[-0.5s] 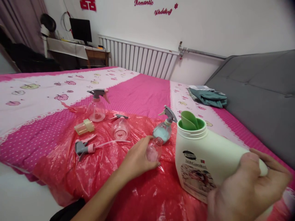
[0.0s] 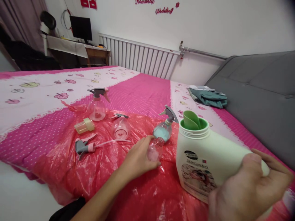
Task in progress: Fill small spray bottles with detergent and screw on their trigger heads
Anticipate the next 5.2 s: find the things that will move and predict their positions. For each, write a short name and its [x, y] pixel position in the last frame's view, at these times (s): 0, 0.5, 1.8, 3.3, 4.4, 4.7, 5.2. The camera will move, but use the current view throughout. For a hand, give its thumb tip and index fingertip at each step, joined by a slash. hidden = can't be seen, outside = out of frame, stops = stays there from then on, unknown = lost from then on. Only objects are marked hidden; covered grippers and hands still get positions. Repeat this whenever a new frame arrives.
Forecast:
right hand: [246, 160]/[258, 157] [248, 161]/[261, 158] [240, 156]/[251, 154] stops

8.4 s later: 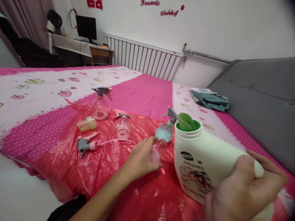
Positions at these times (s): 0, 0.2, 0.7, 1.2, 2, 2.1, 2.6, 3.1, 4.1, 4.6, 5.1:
right hand: [239, 159]/[251, 156] [239, 159]/[251, 156] [240, 159]/[252, 156] [239, 159]/[251, 155] [240, 157]/[250, 154] [238, 156]/[249, 154] [241, 155]/[249, 152] [249, 161]/[256, 156] [243, 159]/[254, 154] [239, 160]/[251, 153] [243, 157]/[251, 154]

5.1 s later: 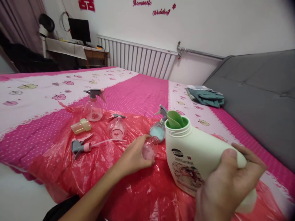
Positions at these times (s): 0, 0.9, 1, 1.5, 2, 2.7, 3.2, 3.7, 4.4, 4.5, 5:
pale green detergent jug: [195, 158] [204, 166] [203, 166] [204, 169] [202, 164] [198, 158] [195, 158] [202, 159] [205, 162] [205, 163] [210, 168]
clear pink spray bottle without trigger head: [149, 149] [148, 147] [148, 147] [147, 146] [147, 149] [146, 149] [145, 148] [144, 147] [144, 148] [143, 149] [143, 151]
left hand: [153, 158]/[154, 140] [153, 157]/[151, 138] [153, 157]/[151, 138] [151, 155]/[148, 136] [148, 152]/[144, 133] [147, 153]/[145, 136] [146, 151]/[144, 135] [144, 153]/[143, 135] [145, 156]/[143, 138] [145, 156]/[143, 139] [145, 158]/[142, 142]
right hand: [227, 149]/[236, 146] [249, 159]/[249, 157] [250, 160]/[249, 157] [257, 170]/[253, 162] unknown

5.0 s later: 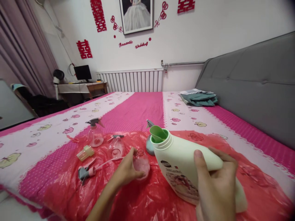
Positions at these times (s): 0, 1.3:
pale green detergent jug: [188, 169] [172, 162]
left hand: [143, 172]/[139, 157] [144, 173]/[142, 151]
right hand: [198, 149]/[210, 150] [176, 145]/[195, 143]

